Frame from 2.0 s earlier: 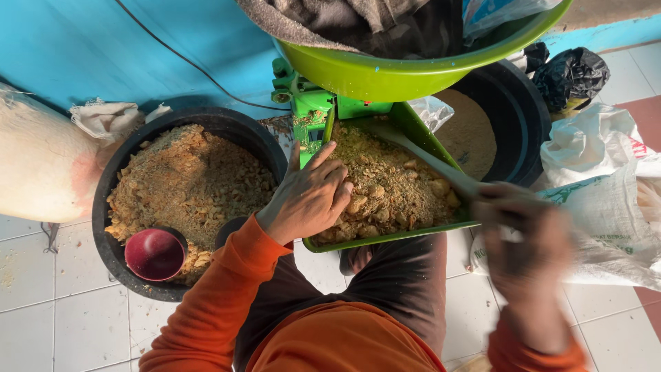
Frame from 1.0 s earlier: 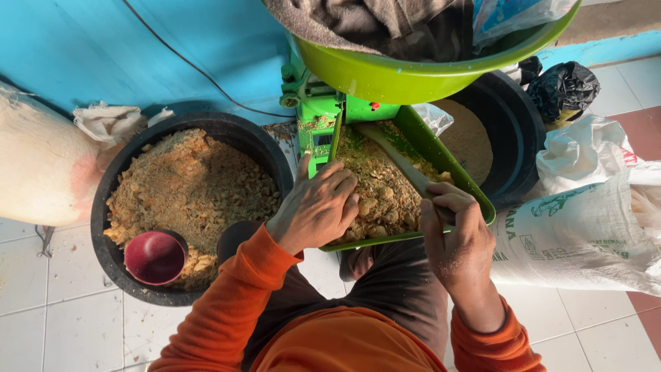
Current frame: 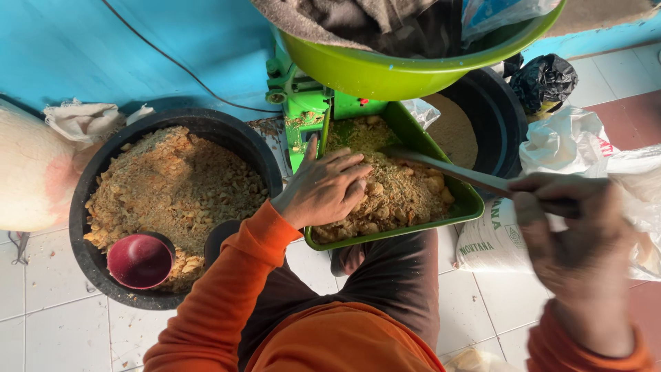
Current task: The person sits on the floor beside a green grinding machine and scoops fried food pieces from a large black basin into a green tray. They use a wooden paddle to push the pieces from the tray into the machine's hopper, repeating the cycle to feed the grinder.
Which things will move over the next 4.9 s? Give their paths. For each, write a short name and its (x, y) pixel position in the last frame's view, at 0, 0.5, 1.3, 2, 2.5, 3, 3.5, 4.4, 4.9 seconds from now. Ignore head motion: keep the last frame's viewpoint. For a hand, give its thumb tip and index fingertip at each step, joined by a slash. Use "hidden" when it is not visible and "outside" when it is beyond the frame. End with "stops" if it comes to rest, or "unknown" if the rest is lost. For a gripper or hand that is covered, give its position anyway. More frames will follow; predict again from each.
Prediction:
wooden paddle: (465, 176) (404, 152) (400, 162) (433, 176) (395, 159) (501, 191) (476, 177) (418, 157) (395, 161)
left hand: (360, 185)/(365, 166) (353, 174)/(346, 175) (329, 157)/(325, 167) (331, 136)/(334, 145) (345, 184)/(332, 176) (374, 173)/(370, 166) (368, 181)/(358, 181) (366, 191)/(361, 187) (364, 192)/(359, 187)
right hand: (513, 193)/(546, 193) (428, 186)/(443, 182) (435, 192)/(451, 188) (473, 205)/(497, 200) (409, 195)/(419, 193) (567, 219)/(595, 213) (525, 208)/(556, 202) (443, 189)/(456, 185) (413, 205)/(424, 199)

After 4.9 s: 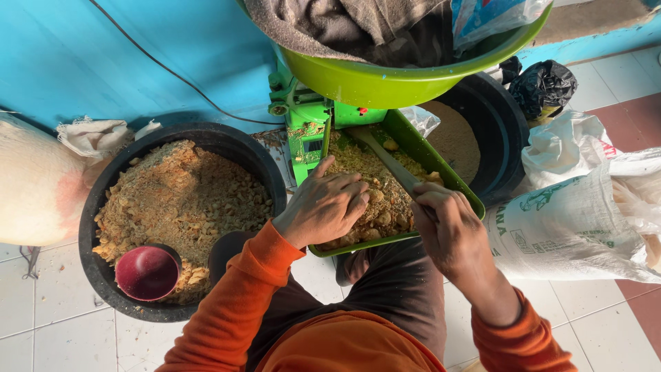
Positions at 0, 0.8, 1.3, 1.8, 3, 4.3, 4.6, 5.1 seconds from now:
wooden paddle: (393, 166) (426, 171) (435, 186) (415, 192) (386, 177) (436, 178) (427, 186) (432, 179)
left hand: (365, 198)/(360, 193) (375, 206)/(369, 185) (368, 206)/(365, 189) (359, 199)/(350, 201) (361, 201)/(341, 186) (349, 159)/(349, 163) (334, 144)/(341, 143) (348, 140)/(345, 146)
right hand: (413, 209)/(423, 203) (463, 209)/(478, 204) (482, 210)/(502, 206) (459, 215)/(480, 212) (414, 221)/(426, 218) (469, 216)/(485, 214) (452, 221)/(471, 220) (458, 215)/(474, 214)

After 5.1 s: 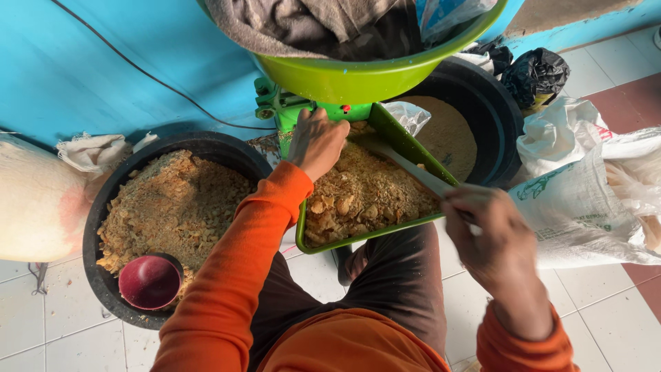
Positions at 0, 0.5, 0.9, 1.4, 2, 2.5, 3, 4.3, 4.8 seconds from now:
wooden paddle: (413, 170) (387, 184) (376, 162) (435, 182) (424, 180) (389, 157) (395, 173) (394, 158) (443, 192)
left hand: (336, 138)/(333, 145) (320, 181)/(321, 177) (342, 197)/(331, 199) (346, 212)/(347, 199) (337, 144)/(338, 130) (344, 196)/(335, 192) (354, 214)/(344, 195) (318, 204)/(325, 204) (344, 161)/(339, 162)
right hand: (441, 204)/(455, 201) (428, 220)/(443, 215) (399, 194)/(406, 191) (481, 195)/(495, 186) (457, 206)/(475, 199) (420, 189)/(431, 184) (435, 204)/(454, 203) (417, 190)/(429, 187) (498, 220)/(517, 212)

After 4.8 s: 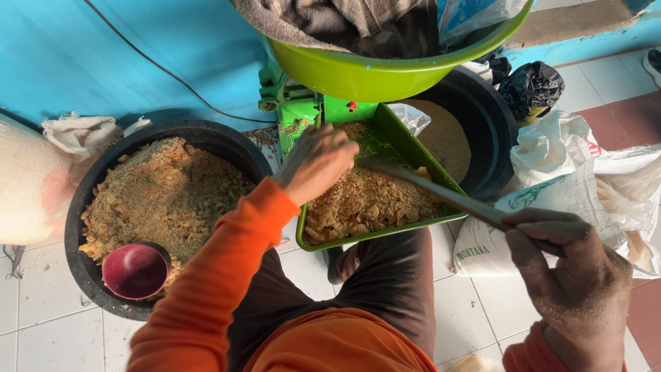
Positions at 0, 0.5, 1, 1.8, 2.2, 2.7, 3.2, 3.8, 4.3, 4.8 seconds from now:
wooden paddle: (450, 196) (384, 174) (374, 160) (398, 172) (397, 161) (485, 196) (473, 195) (408, 177) (416, 187) (419, 195)
left hand: (346, 159)/(341, 160) (331, 182)/(324, 179) (315, 178)/(319, 179) (312, 189)/(311, 192) (314, 178)/(309, 187) (346, 169)/(341, 171) (357, 197)/(349, 180) (350, 195)/(338, 191) (322, 205)/(324, 197) (319, 184)/(318, 186)
right hand: (504, 227)/(523, 221) (417, 210)/(433, 206) (398, 199)/(406, 195) (425, 206)/(436, 204) (420, 197)/(430, 194) (557, 223)/(568, 225) (533, 213)/(548, 202) (435, 208)/(448, 209) (478, 236)/(493, 232) (469, 232)/(486, 222)

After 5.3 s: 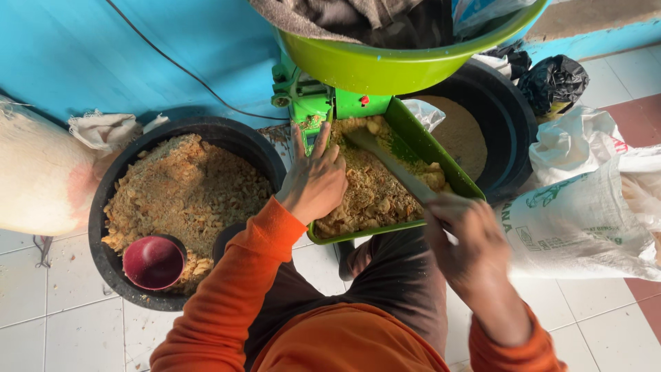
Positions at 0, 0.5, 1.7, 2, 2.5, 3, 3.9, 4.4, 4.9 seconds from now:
wooden paddle: (399, 170) (410, 176) (390, 169) (391, 172) (409, 158) (491, 197) (415, 159) (453, 186) (400, 180)
left hand: (342, 177)/(331, 171) (348, 172)/(334, 171) (339, 174)/(330, 175) (340, 173)/(331, 175) (336, 171)/(333, 169) (357, 183)/(340, 191) (336, 143)/(335, 153) (358, 122)/(350, 134) (337, 148)/(339, 136)
right hand: (427, 211)/(441, 209) (444, 212)/(456, 208) (417, 209)/(426, 207) (412, 207)/(423, 206) (432, 194)/(442, 190) (559, 212)/(577, 200) (442, 198)/(453, 196) (477, 220)/(491, 221) (419, 214)/(429, 213)

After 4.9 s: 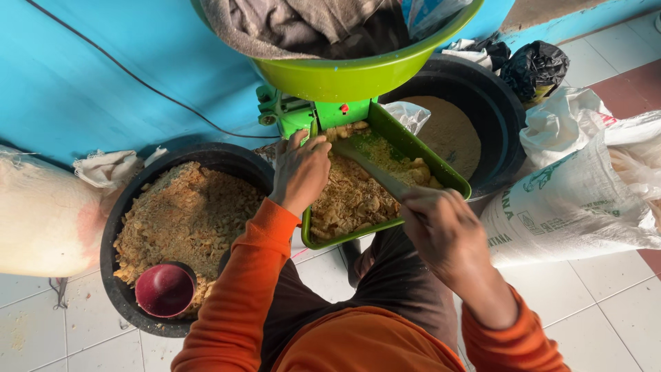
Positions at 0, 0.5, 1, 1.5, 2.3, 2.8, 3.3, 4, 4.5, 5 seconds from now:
wooden paddle: (382, 178) (405, 162) (400, 165) (383, 162) (401, 169) (390, 157) (401, 168) (384, 155) (420, 175) (387, 158)
left hand: (325, 157)/(326, 145) (326, 158)/(328, 150) (328, 160)/(325, 159) (327, 162)/(328, 153) (328, 162)/(327, 154) (327, 163)/(329, 155) (326, 163)/(328, 154) (322, 163)/(325, 159) stops
right hand: (405, 208)/(414, 206) (434, 195)/(444, 192) (423, 193)/(432, 193) (400, 193)/(407, 186) (431, 199)/(443, 197) (415, 187)/(421, 181) (426, 198)/(436, 195) (403, 184)/(411, 180) (448, 194)/(464, 191) (404, 186)/(413, 175)

